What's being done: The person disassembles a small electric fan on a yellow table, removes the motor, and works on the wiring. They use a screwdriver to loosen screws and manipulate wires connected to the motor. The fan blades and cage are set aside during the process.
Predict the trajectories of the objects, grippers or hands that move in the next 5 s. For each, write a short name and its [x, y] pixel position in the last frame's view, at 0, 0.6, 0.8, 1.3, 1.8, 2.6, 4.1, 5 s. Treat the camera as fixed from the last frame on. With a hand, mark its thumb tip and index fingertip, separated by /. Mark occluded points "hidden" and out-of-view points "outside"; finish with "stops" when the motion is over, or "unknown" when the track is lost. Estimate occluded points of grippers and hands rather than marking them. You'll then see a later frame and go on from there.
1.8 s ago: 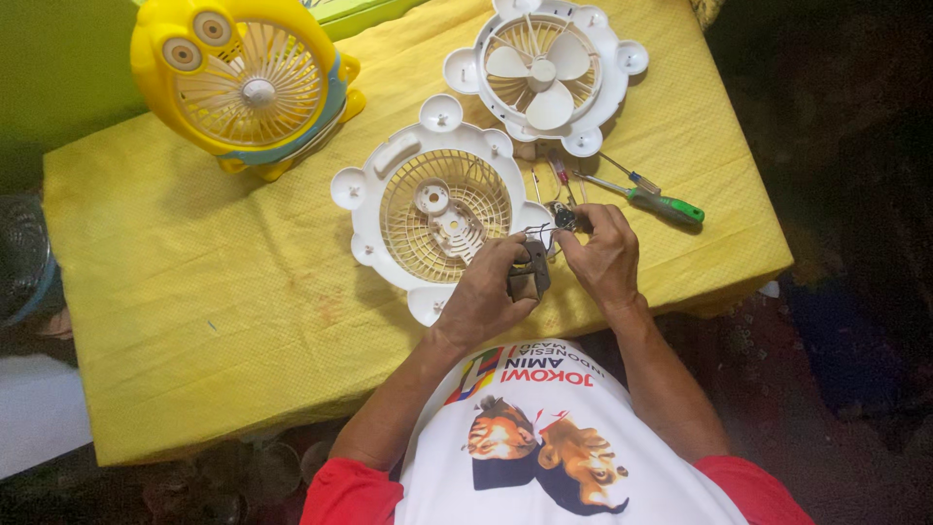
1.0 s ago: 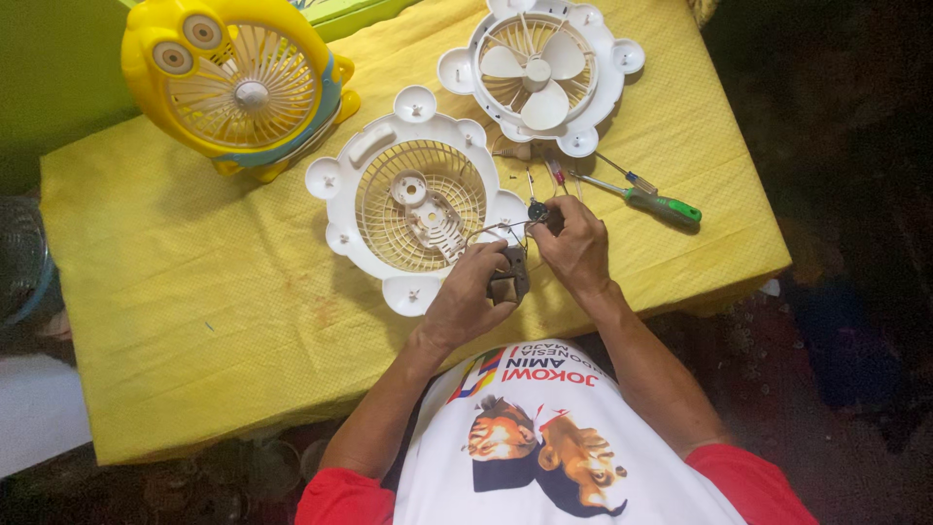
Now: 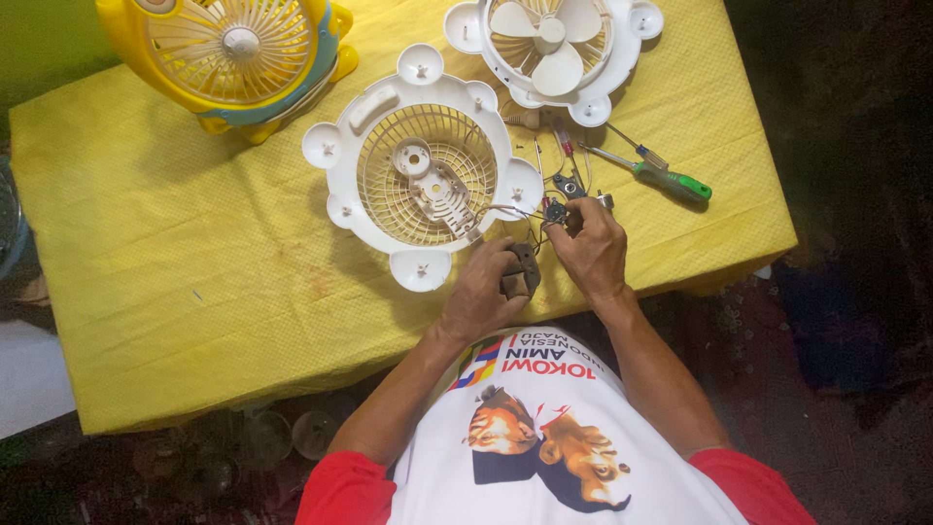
dark metal fan motor: [520, 270] [517, 268] [520, 269] [523, 264] [532, 260] [551, 255] [567, 244] [532, 252]
white rear fan cage: [424, 171] [424, 171] [424, 171] [424, 171] [424, 171] [428, 167] [426, 169] [375, 139]
beige power cord with wires: [506, 209] [504, 207] [503, 208] [499, 210] [499, 210] [506, 207] [525, 203] [487, 201]
left hand: [520, 293]/[512, 258] [522, 293]/[508, 258] [525, 291]/[511, 257] [533, 290]/[511, 253] [548, 290]/[520, 244] [479, 223]/[483, 204] [513, 222]/[513, 203] [457, 201]/[466, 181]
right hand: [552, 223]/[569, 210] [544, 226]/[561, 210] [543, 227]/[559, 210] [559, 233]/[571, 221] [548, 264]/[544, 245] [578, 250]/[571, 238] [593, 238]/[586, 230] [551, 248]/[548, 235]

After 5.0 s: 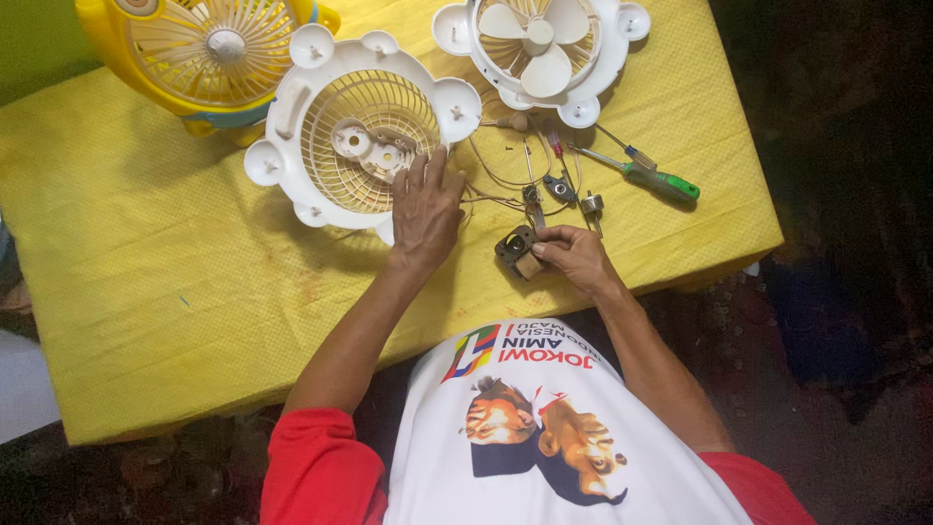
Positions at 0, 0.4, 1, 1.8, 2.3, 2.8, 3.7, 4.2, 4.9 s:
dark metal fan motor: [520, 252] [513, 257] [512, 261] [506, 266] stops
small black rotary switch: [531, 194] [531, 194] [531, 194] [508, 203] [508, 204] [502, 205] [493, 214] stops
beige power cord with wires: [488, 198] [488, 198] [458, 210] [457, 214] [456, 214] [454, 213] [450, 209] stops
left hand: [447, 201]/[456, 181] [491, 243]/[488, 224] [494, 217]/[489, 195] [488, 211]/[486, 193] [486, 211]/[483, 194] [486, 213]/[480, 194] [487, 212]/[477, 191] [485, 215]/[477, 193] [489, 219]/[477, 203]
right hand: [538, 249]/[536, 237] [534, 255]/[535, 241] [539, 248]/[540, 242] [522, 212]/[517, 191] [511, 238]/[514, 226] [509, 242]/[512, 226] [515, 223]/[518, 221] stops

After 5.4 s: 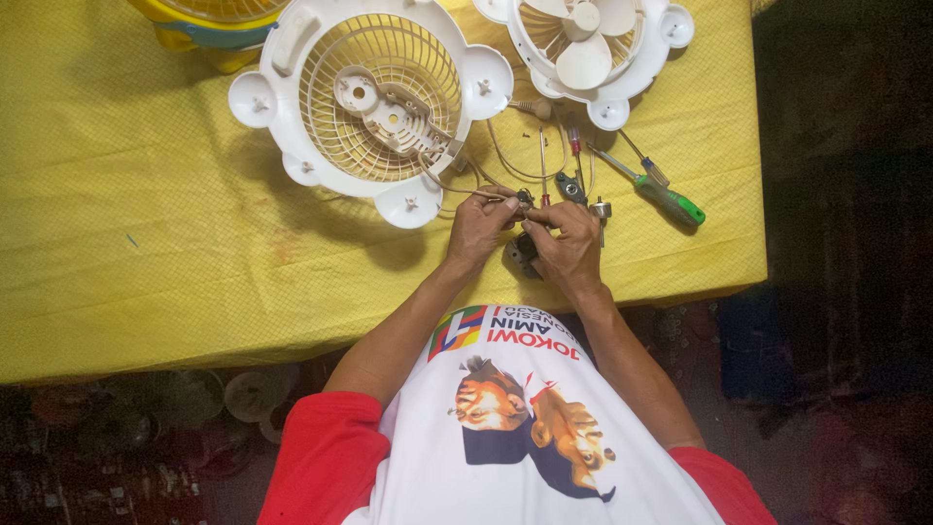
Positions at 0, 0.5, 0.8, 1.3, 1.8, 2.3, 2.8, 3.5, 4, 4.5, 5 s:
left hand: [514, 200]/[513, 194] [510, 199]/[510, 194] [516, 206]/[515, 197] [522, 221]/[506, 185] [519, 219]/[503, 186] [521, 220]/[507, 185] [525, 219]/[509, 176] [526, 217]/[514, 187] [526, 218]/[520, 195] [529, 222]/[522, 190] [532, 213]/[520, 189]
right hand: [526, 223]/[531, 217] [532, 223]/[530, 214] [533, 222]/[538, 206] [533, 220]/[535, 213] [536, 214]/[538, 212] [531, 221]/[533, 211] [537, 213]/[538, 212] [545, 212]/[544, 199] [541, 211]/[543, 208] [538, 208]/[544, 208] [548, 207]/[545, 213]

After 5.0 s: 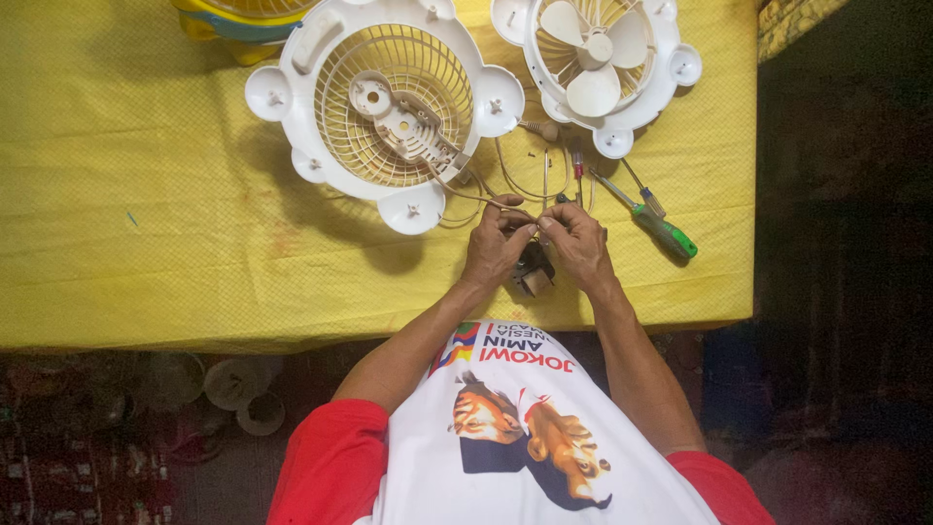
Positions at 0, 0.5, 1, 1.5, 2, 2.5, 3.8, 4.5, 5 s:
beige power cord with wires: [483, 200] [507, 190] [519, 181] stops
left hand: [532, 227]/[521, 203] [548, 213]/[551, 204] [559, 211]/[560, 188] [561, 211]/[559, 204] stops
right hand: [547, 222]/[544, 228] [578, 210]/[574, 200] [574, 213]/[576, 204] [579, 204]/[580, 207] [585, 207]/[592, 201] [579, 210]/[584, 203] [588, 208]/[584, 205] [577, 210]/[582, 207] [585, 201]/[583, 196]

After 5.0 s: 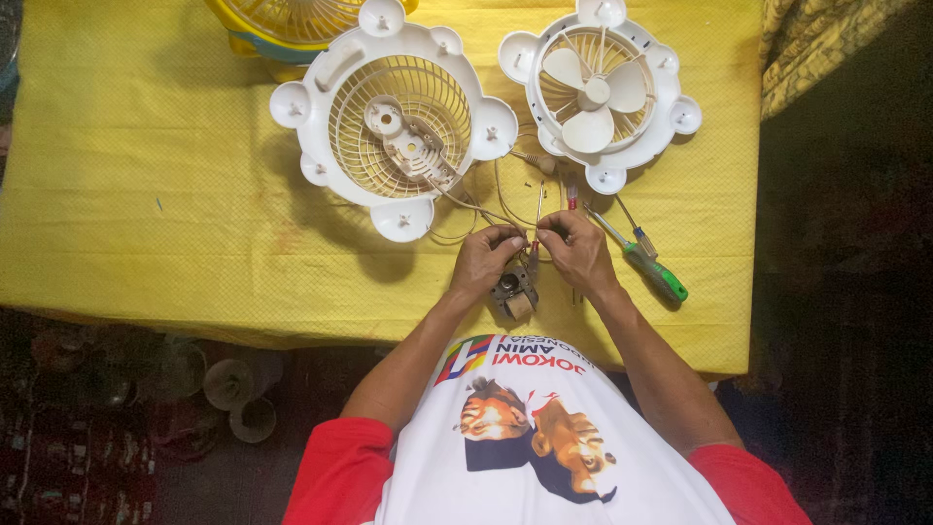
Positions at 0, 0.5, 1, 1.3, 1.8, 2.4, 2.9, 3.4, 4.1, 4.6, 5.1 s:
left hand: [518, 241]/[523, 234] [518, 241]/[523, 236] [518, 241]/[524, 235] [520, 241]/[522, 236] [516, 239]/[521, 234] [516, 241]/[522, 236] [519, 242]/[521, 234] [520, 244]/[522, 237] [519, 242]/[515, 220] [524, 254]/[510, 205] [521, 247]/[509, 211]

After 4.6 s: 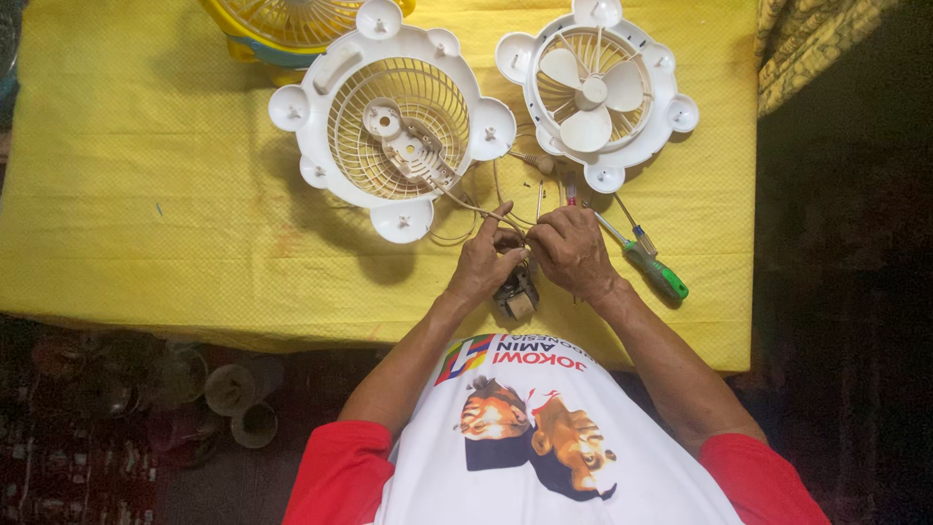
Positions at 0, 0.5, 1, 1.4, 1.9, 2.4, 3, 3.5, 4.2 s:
left hand: [523, 251]/[508, 203] [520, 245]/[507, 209] [517, 242]/[515, 227] [518, 243]/[512, 221] [518, 246]/[513, 219] [522, 247]/[512, 221] [519, 242]/[506, 215] stops

